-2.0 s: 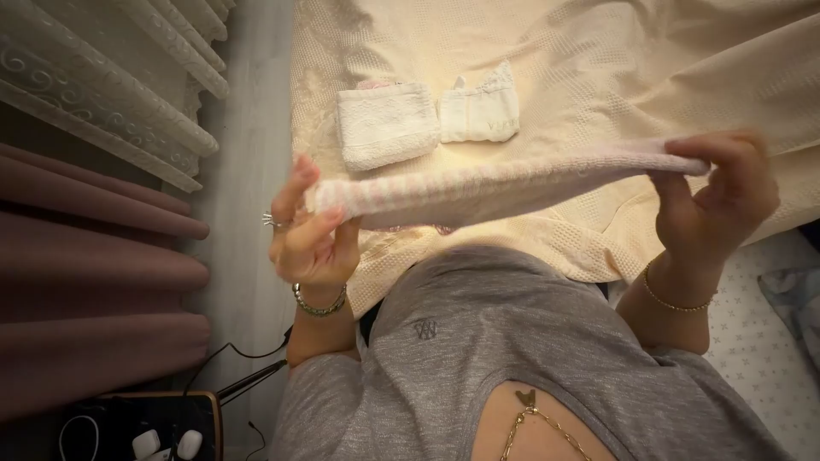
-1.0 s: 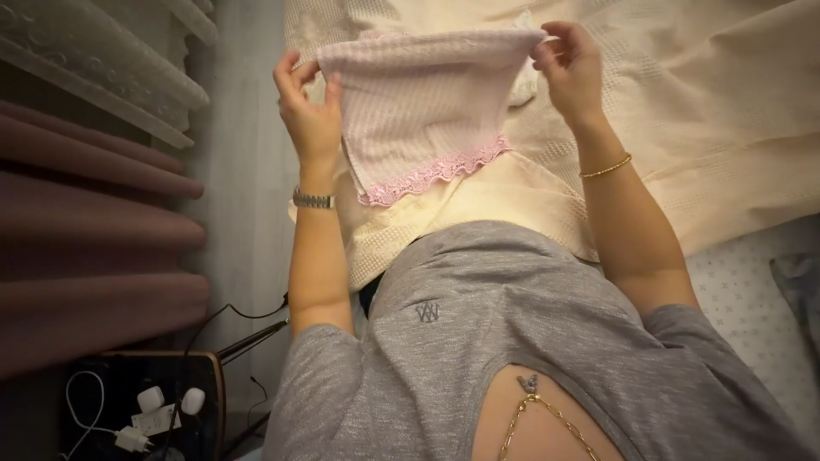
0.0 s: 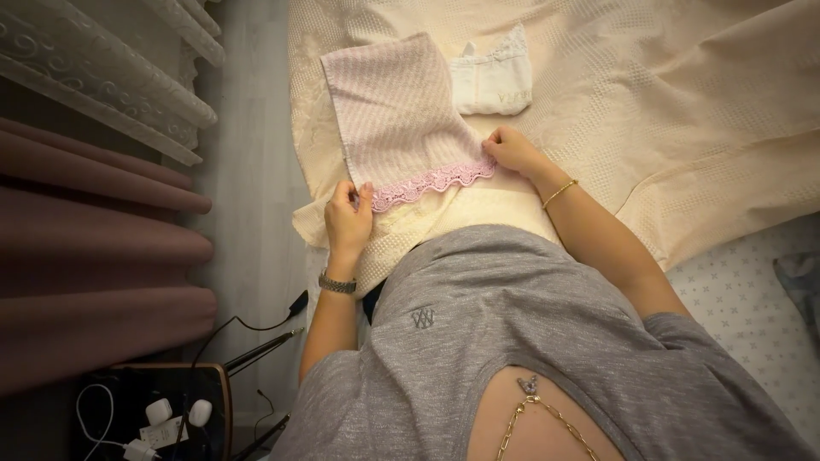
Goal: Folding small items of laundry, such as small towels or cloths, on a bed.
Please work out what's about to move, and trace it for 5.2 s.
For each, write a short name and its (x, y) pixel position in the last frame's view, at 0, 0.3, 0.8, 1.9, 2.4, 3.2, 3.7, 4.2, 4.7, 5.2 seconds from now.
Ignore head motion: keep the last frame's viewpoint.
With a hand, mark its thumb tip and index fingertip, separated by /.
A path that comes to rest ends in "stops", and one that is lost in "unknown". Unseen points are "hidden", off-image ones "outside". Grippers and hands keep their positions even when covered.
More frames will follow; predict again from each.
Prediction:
pink striped towel with lace trim: (400, 122) (400, 120) (401, 122) (416, 116) (453, 150) (447, 166) (429, 188) (436, 184) (430, 179) (438, 184)
left hand: (369, 184)/(358, 197) (364, 183)/(359, 194) (359, 172)/(363, 158) (358, 160)/(343, 154) (322, 206)/(290, 194) (298, 196)/(274, 190) (322, 229)/(321, 216) (348, 176)/(339, 179) (359, 171)/(346, 180) (364, 193)/(371, 177)
right hand: (482, 144)/(489, 147) (480, 149)/(485, 158) (487, 140)/(483, 135) (513, 151)/(500, 110) (593, 112)/(586, 103) (605, 123)/(605, 98) (572, 169)/(555, 150) (520, 156)/(511, 156) (486, 158)/(509, 160) (500, 167)/(491, 163)

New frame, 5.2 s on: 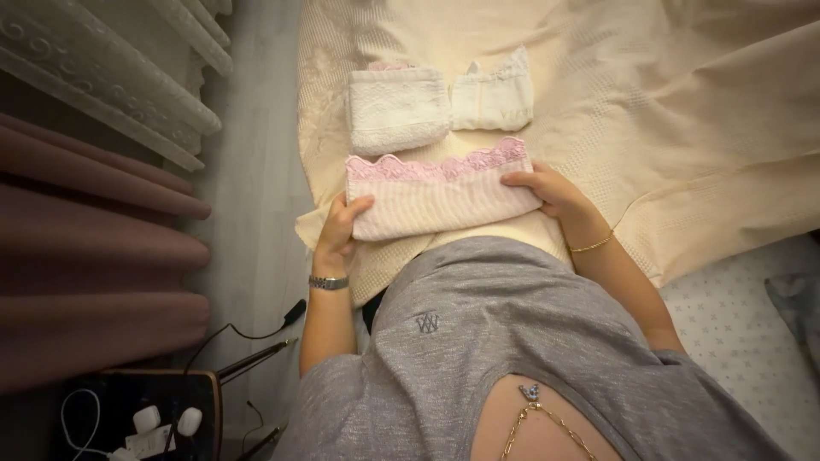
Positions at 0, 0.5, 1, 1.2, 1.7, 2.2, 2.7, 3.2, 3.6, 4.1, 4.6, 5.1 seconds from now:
pink striped towel with lace trim: (442, 192) (474, 183) (475, 180) (482, 203) (450, 181) (402, 103) (411, 98) (390, 119) stops
white embroidered towel with lace edge: (492, 99) (492, 99) (492, 99) (492, 99) (492, 99) (492, 99) (492, 99) (492, 99) (494, 96) (503, 89) (537, 183) (547, 191)
left hand: (369, 198)/(376, 183) (465, 191)/(451, 175) (470, 211)/(466, 180) (458, 208)/(422, 164) (426, 170)/(425, 156) (376, 69)/(369, 67) (398, 66)/(364, 24) (433, 101)/(404, 65) (433, 101)/(404, 63) (433, 106)/(405, 68) (505, 152)/(507, 127) (501, 160)/(492, 140)
right hand: (503, 178)/(494, 174) (493, 183)/(497, 159) (488, 221)/(483, 162) (509, 216)/(494, 173) (514, 166)/(508, 140) (507, 165)/(507, 156) (503, 169)/(501, 164) (487, 168)/(488, 162) (490, 145)/(485, 131) (524, 96)/(525, 83) (552, 145)/(548, 135) (557, 160)/(572, 156)

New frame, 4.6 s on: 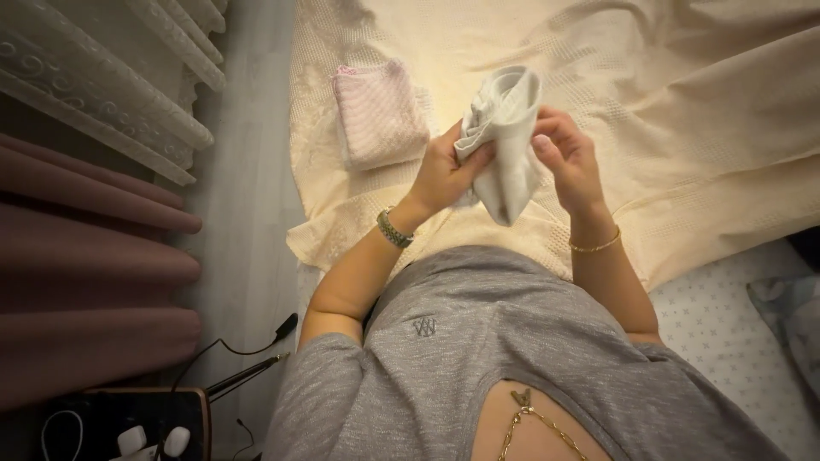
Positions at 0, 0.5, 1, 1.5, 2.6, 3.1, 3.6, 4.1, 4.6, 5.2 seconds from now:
white embroidered towel with lace edge: (502, 141) (513, 137) (571, 157) (569, 184) (520, 162) (559, 201) (534, 196) (495, 147) (485, 181) (482, 181)
left hand: (492, 149)/(494, 125) (488, 156)/(479, 136) (476, 147)/(470, 141) (499, 179)/(494, 166) (491, 165)/(490, 139) (326, 169)/(312, 136) (299, 149)/(297, 136) (352, 122)/(356, 118) (376, 226)/(378, 220) (378, 231)/(376, 220)
right hand: (537, 141)/(532, 132) (542, 155)/(556, 151) (619, 156)/(625, 161) (631, 179)/(637, 166) (553, 187)/(546, 174) outside/(810, 117) unknown

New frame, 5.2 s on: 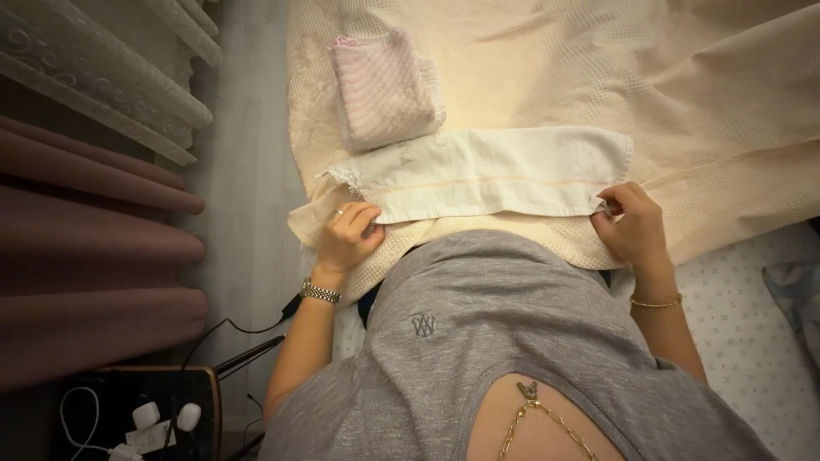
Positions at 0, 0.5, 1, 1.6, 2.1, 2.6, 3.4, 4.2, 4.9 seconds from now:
white embroidered towel with lace edge: (487, 173) (505, 188) (480, 182) (480, 183) (499, 165) (505, 164) (518, 182) (508, 230) (500, 223)
left hand: (379, 223)/(377, 212) (321, 193)/(319, 186) (345, 162)/(340, 154) (356, 177)/(356, 171) (487, 145)/(495, 139) (489, 147)/(496, 124) (475, 187)/(425, 106) (464, 218)/(475, 203) (470, 204)/(470, 185)
right hand: (596, 212)/(600, 198) (692, 164)/(698, 166) (622, 133)/(623, 126) (612, 154)/(608, 156) (556, 132)/(549, 114) (510, 199)/(517, 146) (544, 167)/(551, 131) (549, 209)/(545, 233) (509, 256)/(504, 225)

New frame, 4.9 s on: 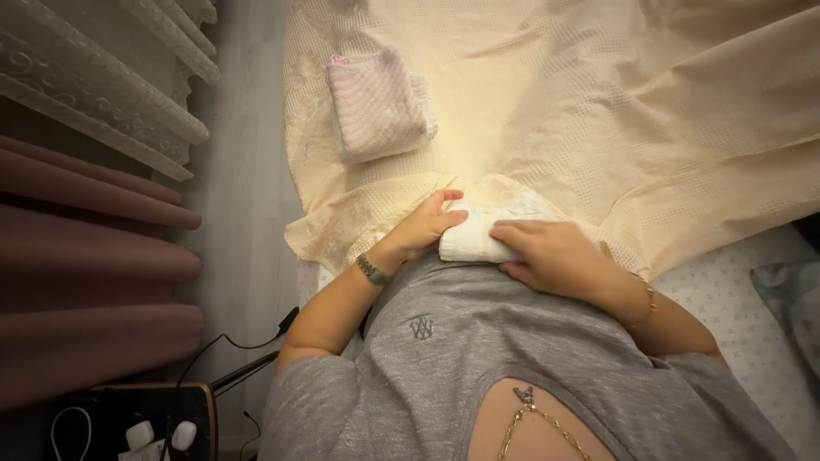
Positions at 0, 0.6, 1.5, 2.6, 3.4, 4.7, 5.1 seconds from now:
pink striped towel with lace trim: (375, 105) (375, 105) (379, 112) (385, 133) (396, 154) (397, 146) (401, 147)
white embroidered towel with lace edge: (493, 230) (494, 36) (466, 112) stops
left hand: (464, 214)/(463, 195) (396, 171)/(399, 165) (369, 151)/(339, 120) (408, 198)/(394, 177) (448, 239)/(449, 196) (415, 174)/(422, 186) (421, 179)/(421, 189)
right hand: (502, 262)/(497, 233) (528, 78)/(523, 61) (481, 156)/(478, 151) (476, 158)/(474, 155) (444, 171)/(446, 155) (419, 185)/(436, 164) (446, 167)/(450, 157)

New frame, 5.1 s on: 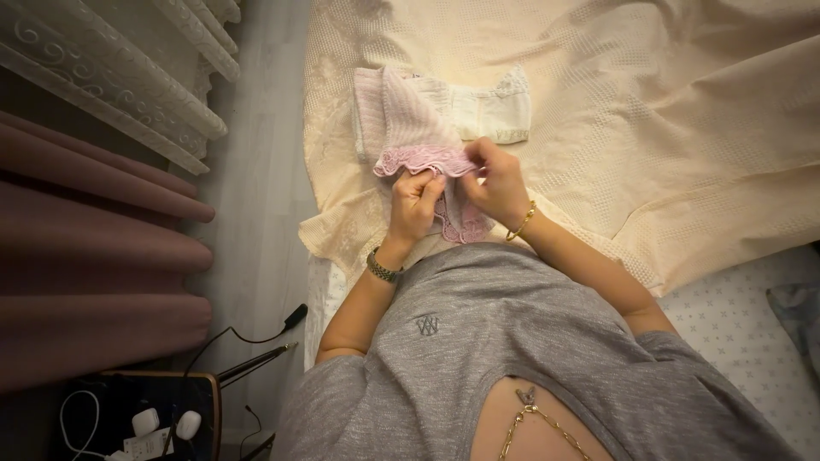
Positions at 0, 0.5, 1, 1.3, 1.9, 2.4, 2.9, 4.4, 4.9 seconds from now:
pink striped towel with lace trim: (420, 143) (453, 171) (488, 184) (495, 165) (530, 183) (491, 197) (489, 196) (496, 170) (495, 184)
left hand: (438, 177)/(437, 187) (397, 167)/(398, 148) (320, 158)/(325, 138) (317, 144)/(328, 127) (317, 148)/(318, 142) (351, 171)/(356, 168) (374, 199)/(365, 207) (367, 172)/(350, 176) (370, 169)/(362, 169)
right hand: (463, 165)/(468, 156) (497, 160)/(493, 154) (648, 134)/(638, 136) (678, 144)/(670, 113) (791, 180)/(755, 187) (638, 175)/(633, 181) (621, 202)/(627, 211) (633, 179)/(642, 189) (621, 166)/(626, 182)

